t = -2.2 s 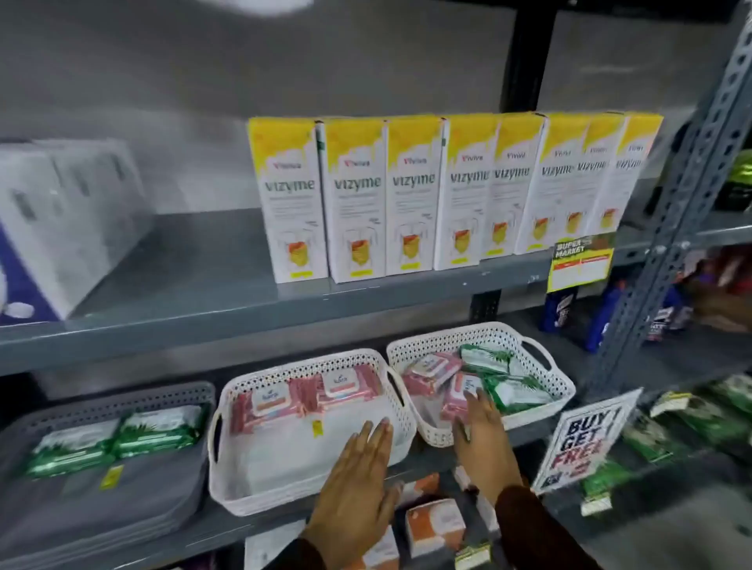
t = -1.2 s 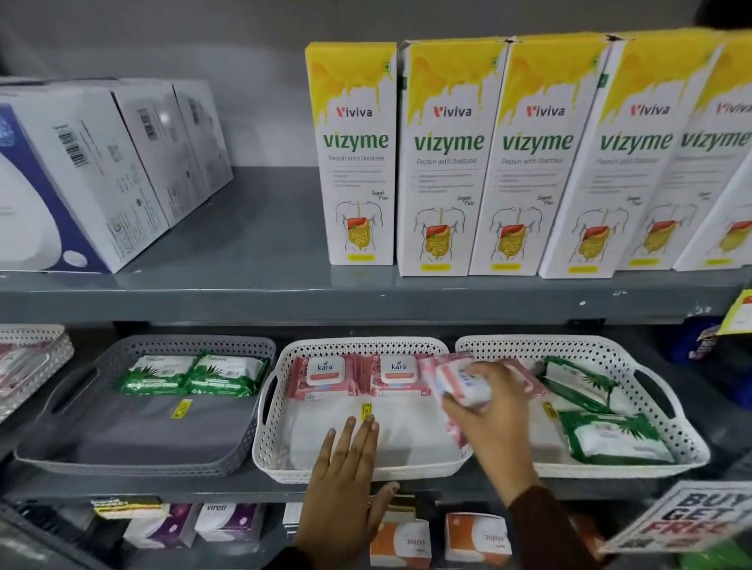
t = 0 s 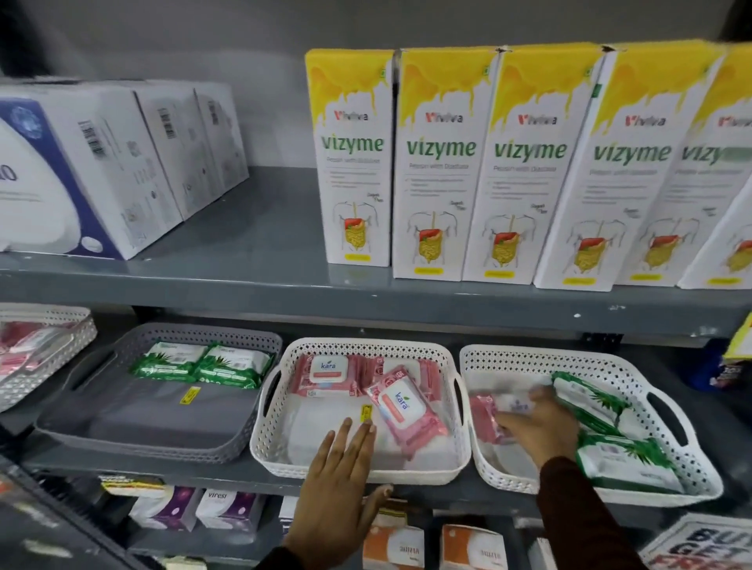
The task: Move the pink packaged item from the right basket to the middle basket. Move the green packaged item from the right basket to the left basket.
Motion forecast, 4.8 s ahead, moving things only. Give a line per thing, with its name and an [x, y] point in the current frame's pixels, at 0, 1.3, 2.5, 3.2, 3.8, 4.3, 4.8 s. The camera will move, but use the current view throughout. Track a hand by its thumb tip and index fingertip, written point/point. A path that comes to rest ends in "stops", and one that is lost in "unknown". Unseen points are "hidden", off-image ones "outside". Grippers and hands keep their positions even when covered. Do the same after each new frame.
pink Kara wipes pack: [503, 415] [316, 402] stops
green and white wipes pack: [626, 464] [625, 453] [359, 370] [204, 389] [215, 396] stops
green and white wipes pack: [591, 402] [591, 402] [591, 402] [591, 402] [591, 402] [572, 399] [516, 431]
left hand: [387, 485]/[371, 431] [490, 512]/[475, 445] [271, 474]/[266, 429] [165, 443]/[180, 436] [407, 474]/[410, 436] [460, 481]/[454, 462] [414, 488]/[413, 451]
right hand: [489, 418]/[521, 405] [565, 437]/[584, 437] [341, 397]/[369, 366] [197, 394]/[210, 382] [489, 406]/[494, 392] [533, 423]/[560, 394] [522, 454]/[530, 422]

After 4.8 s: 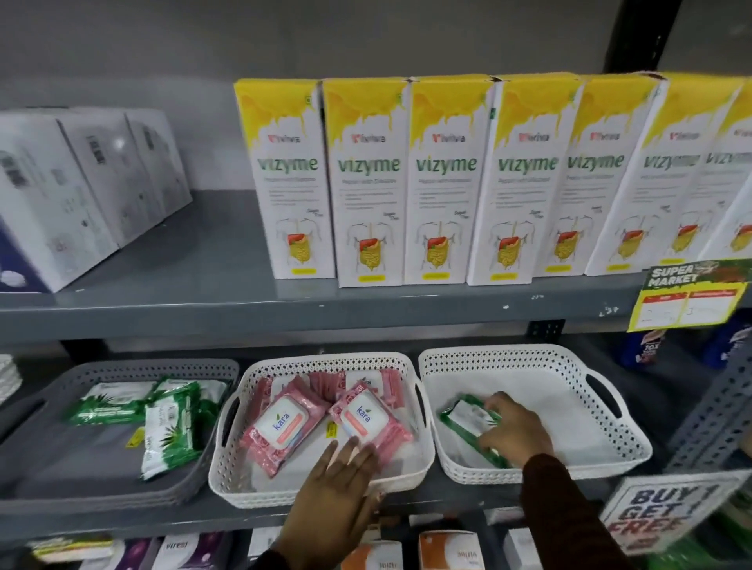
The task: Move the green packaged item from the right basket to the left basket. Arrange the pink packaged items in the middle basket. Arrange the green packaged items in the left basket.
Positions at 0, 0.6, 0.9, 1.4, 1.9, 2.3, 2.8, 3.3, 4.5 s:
pink Kara wipes pack: [369, 421] [369, 421] [369, 421] [369, 421] [356, 409] [357, 438] [306, 428] [358, 429] [358, 429]
pink Kara wipes pack: [283, 425] [283, 425] [283, 425] [283, 425] [292, 415] [294, 443] [242, 444] [298, 439] [298, 439]
green and white wipes pack: [172, 433] [172, 433] [172, 433] [172, 433] [172, 433] [172, 433] [172, 433] [168, 433] [166, 464]
green and white wipes pack: [476, 428] [224, 399] [100, 430] [90, 438] [90, 438] [90, 438] [90, 438] [101, 433] [86, 474]
left hand: [381, 498]/[378, 461] [86, 508]/[97, 473] [67, 519]/[84, 493] [122, 468]/[113, 495] [289, 437]/[281, 395] [279, 456]/[291, 427] [230, 447]/[245, 410] [76, 465]/[79, 461] [68, 484]/[89, 445]
right hand: [481, 448]/[486, 416] [211, 435]/[210, 397] [96, 447]/[79, 424] [186, 430]/[182, 407] [346, 429]/[361, 392] [372, 450]/[335, 413] [310, 441]/[300, 409] [178, 437]/[145, 428] [121, 475]/[136, 433]

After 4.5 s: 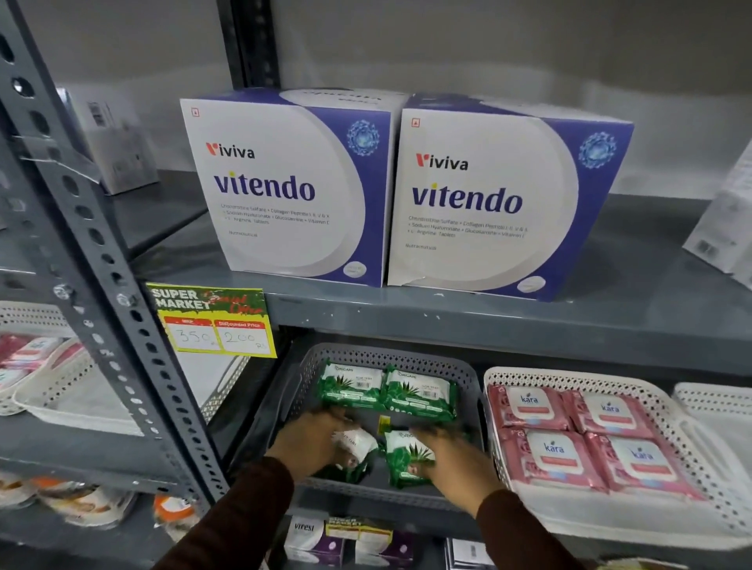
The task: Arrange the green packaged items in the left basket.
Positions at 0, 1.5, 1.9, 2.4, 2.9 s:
green and white wipes pack: [417, 456] [415, 436] stops
green and white wipes pack: [345, 450] [347, 431] stops
left hand: [354, 462]/[357, 425] [368, 394]/[365, 373] [370, 394]/[366, 371] [563, 418]/[549, 382] [584, 419]/[545, 387]
right hand: [410, 465]/[409, 423] [390, 396]/[395, 373] [391, 396]/[394, 369] [593, 400]/[572, 390] [614, 423]/[599, 389]

